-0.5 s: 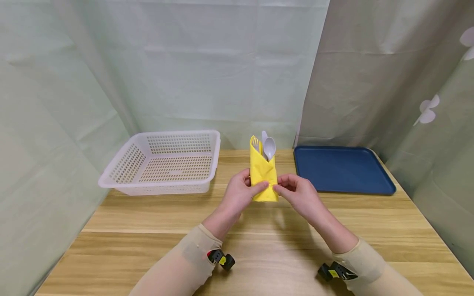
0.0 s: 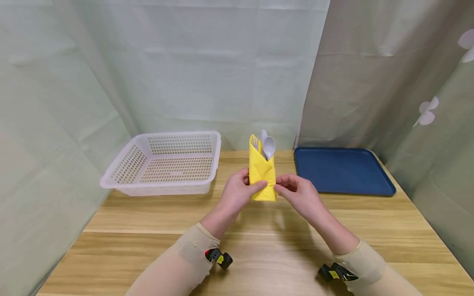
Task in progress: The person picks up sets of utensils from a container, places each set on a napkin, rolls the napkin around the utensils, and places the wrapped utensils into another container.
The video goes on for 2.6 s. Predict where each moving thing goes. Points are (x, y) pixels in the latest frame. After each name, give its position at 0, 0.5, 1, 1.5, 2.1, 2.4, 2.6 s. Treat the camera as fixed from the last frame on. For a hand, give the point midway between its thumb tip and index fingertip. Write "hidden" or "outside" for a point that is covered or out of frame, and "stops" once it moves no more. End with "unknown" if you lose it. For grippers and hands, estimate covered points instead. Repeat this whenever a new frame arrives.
yellow napkin bundle with plastic utensils: (262, 169) (255, 163) (245, 157) (231, 154) (218, 149) (208, 147) (203, 145)
left hand: (257, 178) (250, 172) (238, 168) (225, 165) (210, 161) (202, 158) (198, 156)
right hand: (266, 185) (266, 184) (259, 187) (243, 192) (227, 194) (216, 194) (211, 195)

